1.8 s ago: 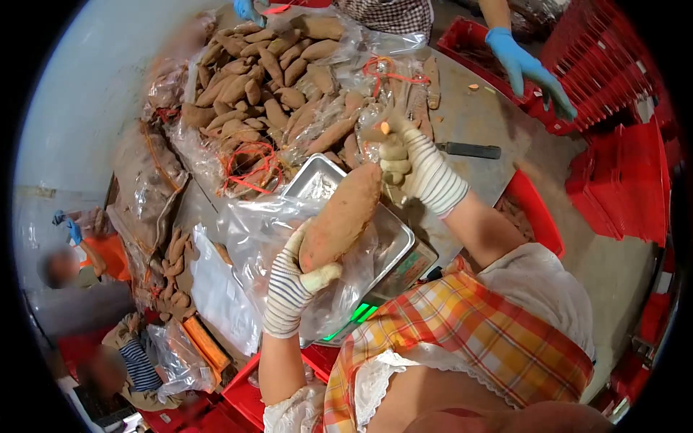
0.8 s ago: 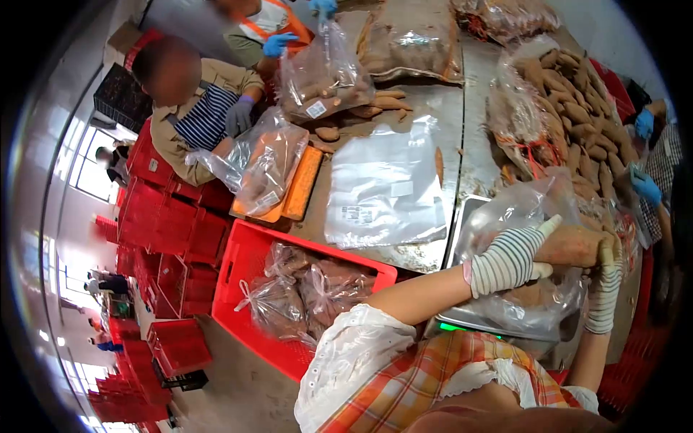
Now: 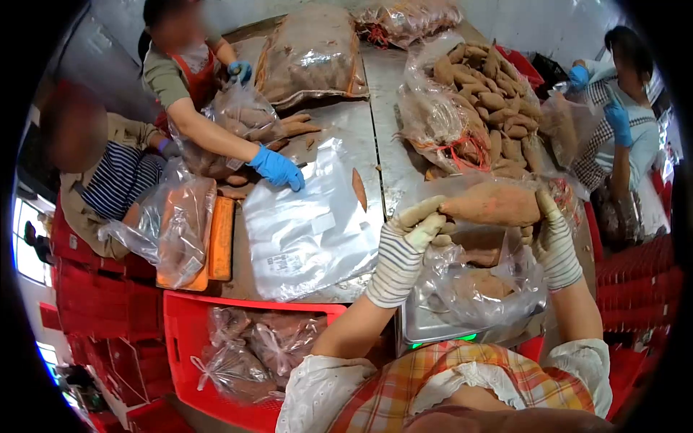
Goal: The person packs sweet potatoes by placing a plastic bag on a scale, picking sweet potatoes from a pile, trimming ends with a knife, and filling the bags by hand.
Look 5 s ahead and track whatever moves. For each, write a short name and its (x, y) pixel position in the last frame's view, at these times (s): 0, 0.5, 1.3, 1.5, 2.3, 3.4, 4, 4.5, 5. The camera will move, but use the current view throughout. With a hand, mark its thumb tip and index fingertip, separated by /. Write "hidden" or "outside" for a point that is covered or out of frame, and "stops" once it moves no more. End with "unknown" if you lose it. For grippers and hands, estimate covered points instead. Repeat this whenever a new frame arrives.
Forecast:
large tapered sweet potato: (489, 204) (447, 197) (499, 219) (506, 229) (515, 248) (548, 249) (529, 259) (540, 263) (530, 257)
left hand: (437, 216)/(440, 201) (391, 216)/(399, 208) (447, 244)/(444, 220) (464, 254)/(460, 227) (501, 280)/(488, 236) (484, 283)/(475, 235) (507, 307)/(492, 265) (517, 283)/(499, 255) (503, 260)/(493, 247)
right hand: (544, 190)/(528, 199) (504, 175)/(498, 168) (553, 232)/(540, 190) (559, 247)/(553, 201) (580, 222)/(550, 218) (594, 248)/(581, 223) (599, 258)/(577, 223) (594, 289)/(590, 237) (580, 282)/(582, 234)

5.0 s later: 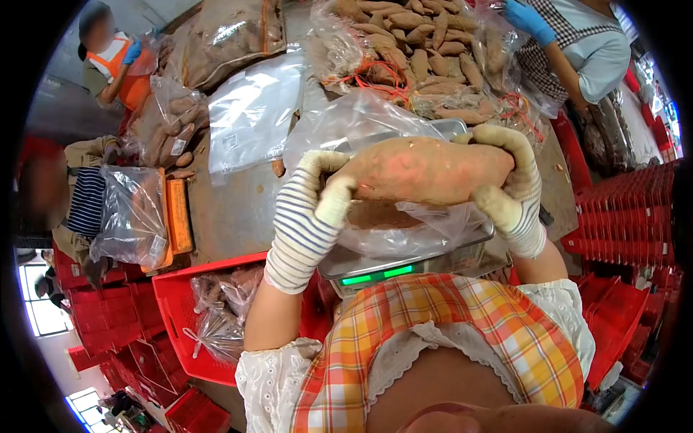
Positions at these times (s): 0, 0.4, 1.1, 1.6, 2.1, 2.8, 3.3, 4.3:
large tapered sweet potato: (420, 170) (435, 165) (382, 179) (406, 178) stops
long slender reddish sweet potato: hidden hidden hidden hidden (393, 34) (502, 76) (482, 110) (520, 107)
clear plastic bag: (390, 211) (390, 211) (391, 198) (420, 181) (412, 183) (424, 199) stops
left hand: (353, 177)/(349, 165) (335, 183)/(334, 157) (321, 216)/(310, 136) (414, 159)/(409, 132) (412, 157)/(408, 133) (465, 105)/(454, 96) (436, 39)/(440, 77) (488, 112)/(476, 121)
right hand: (474, 197)/(480, 131) (495, 170)/(492, 119) (476, 185)/(463, 157) (441, 49)/(444, 44) (401, 49)/(411, 35) (514, 96)/(521, 56) (494, 137)/(488, 90) (530, 124)/(513, 103)

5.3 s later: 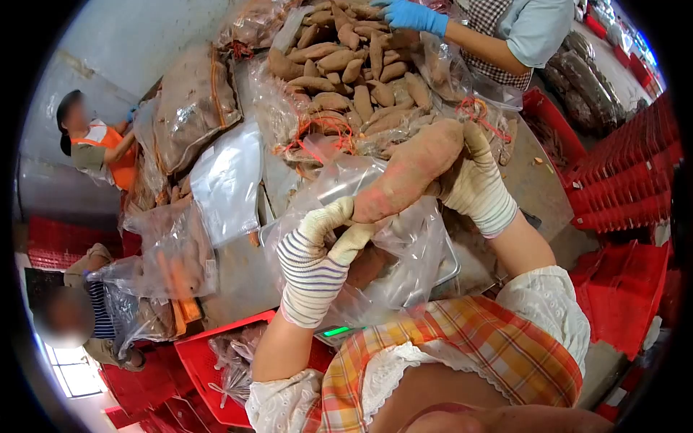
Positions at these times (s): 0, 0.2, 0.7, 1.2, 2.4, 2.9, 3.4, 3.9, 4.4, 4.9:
long slender reddish sweet potato: (409, 170) (399, 182) (364, 255) (366, 299) hidden hidden (369, 294) stops
thick stubby sweet potato: (284, 65) (284, 65) (284, 65) (284, 65) (276, 62) (272, 84) (289, 108) (277, 185) (577, 177) hidden
clear plastic bag: (379, 244) (379, 244) (379, 244) (340, 265) (357, 260) (344, 257) (375, 249) (375, 257) (371, 251) (373, 248)
left hand: (364, 230)/(347, 204) (348, 237)/(333, 223) (270, 285)/(272, 249) (235, 312)/(221, 258) (301, 211)/(309, 200) (301, 209)/(307, 197) (267, 200)/(280, 187) (250, 218)/(266, 200) (281, 229)/(285, 205) (288, 229)/(290, 207)
right hand: (472, 128)/(425, 123) (470, 137)/(428, 132) (450, 226)/(398, 190) (410, 292)/(401, 269) (273, 76)/(278, 67) (274, 92)/(279, 70) (289, 129)/(278, 101) (284, 234)/(259, 174) (589, 178)/(593, 159) (550, 196)/(554, 184)

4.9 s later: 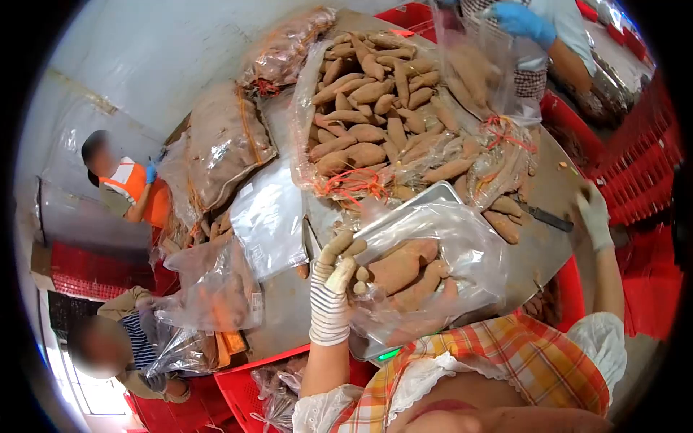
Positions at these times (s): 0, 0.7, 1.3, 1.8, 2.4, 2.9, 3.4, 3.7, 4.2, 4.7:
long curved sweet potato: hidden hidden (323, 114) (328, 97) (360, 173) (389, 217) (429, 223) (432, 231) (428, 247) (435, 267)
clear plastic bag: (422, 271) (377, 267) (383, 268) (390, 266) (432, 282) stops
left hand: (348, 258)/(347, 238) (355, 260)/(351, 239) (353, 258)/(348, 238) (350, 261)/(345, 241) (325, 246)/(324, 225) (356, 268)/(332, 235) (393, 271)/(355, 230) (402, 273)/(353, 235) (401, 283)/(344, 242) (390, 312)/(341, 268)
right hand: (578, 198)/(580, 185) (323, 117)/(320, 99) (326, 113)/(315, 103) (332, 110)/(322, 100) (405, 135)/(380, 125) (456, 176)/(428, 180) (491, 217)/(457, 165) (493, 226)/(459, 174) (488, 249)/(458, 206) (494, 278)/(470, 225)

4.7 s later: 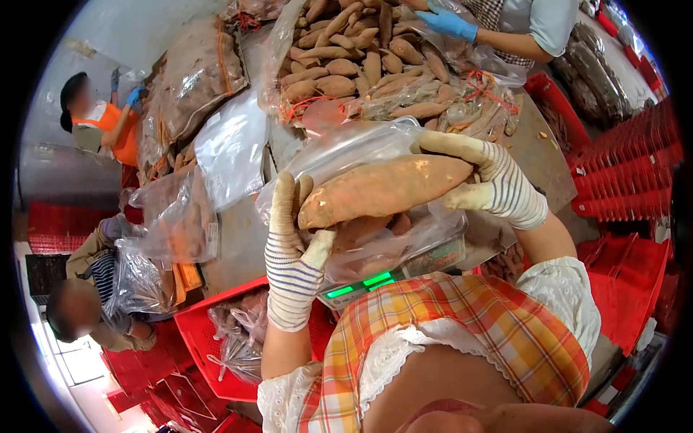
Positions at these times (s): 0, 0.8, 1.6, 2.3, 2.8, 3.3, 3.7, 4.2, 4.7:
long curved sweet potato: (384, 188) (358, 252) (381, 249) stops
bent narrow sweet potato: hidden (520, 152) (561, 157) (601, 207) hidden hidden hidden hidden hidden
plump blemished red sweet potato: (336, 86) (336, 86) (336, 86) (336, 86) (336, 86) (326, 85) (326, 84) (346, 75) (412, 96)
clear plastic bag: (374, 222) (351, 238) (423, 215) (434, 216) (389, 213) (354, 202) (355, 208) (368, 213) (404, 213)
left hand: (330, 232)/(282, 179) (277, 317)/(223, 224) (345, 258)/(305, 175) (379, 227)/(354, 163) (334, 208)/(325, 164) (332, 193)/(329, 163) (332, 194)/(328, 162) (328, 188)/(326, 162) (370, 117)/(368, 105)
right hand: (450, 205)/(425, 144) (407, 262)/(389, 264) (530, 161)/(525, 159) (576, 191)/(595, 193) (558, 161)/(569, 149) (335, 91)/(334, 63) (330, 94)/(343, 71) (357, 67)/(371, 69) (460, 95)/(433, 89)

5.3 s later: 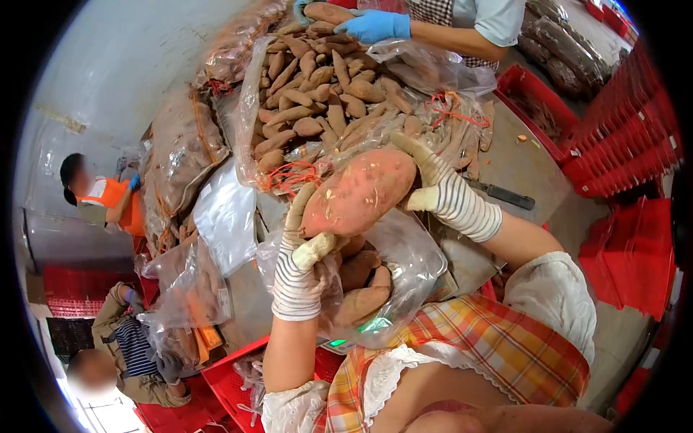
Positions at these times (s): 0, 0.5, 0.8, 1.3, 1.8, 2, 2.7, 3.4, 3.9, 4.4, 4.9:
plump blemished red sweet potato: (360, 193) (366, 201) (365, 209) (434, 212) (539, 259) hidden hidden hidden hidden hidden hidden
large pointed pink sweet potato: (271, 161) (271, 161) (271, 161) (271, 161) (272, 160) (273, 160) (275, 158) (369, 128) (361, 163) (332, 150) (343, 164)
clear plastic bag: (374, 271) (374, 271) (374, 271) (374, 271) (393, 256) (381, 254) (335, 272) (376, 278) stops
left hand: (327, 239)/(313, 187) (347, 248)/(315, 190) (347, 250)/(317, 195) (390, 235)/(380, 204) (393, 237)/(386, 205) (370, 245)/(362, 210) (294, 261)/(290, 229) (267, 218)/(274, 193) (255, 170)/(271, 156) (219, 180)/(243, 178) (251, 164)/(291, 155)
right hand: (404, 206)/(392, 135) (419, 217)/(389, 147) (413, 228)/(388, 151) (468, 175)/(455, 170) (545, 240)/(553, 238) (542, 210)/(546, 208) (272, 165)/(272, 149) (422, 94)/(402, 110) (427, 188)/(398, 122) (380, 176)/(363, 109) (390, 189)/(382, 86)

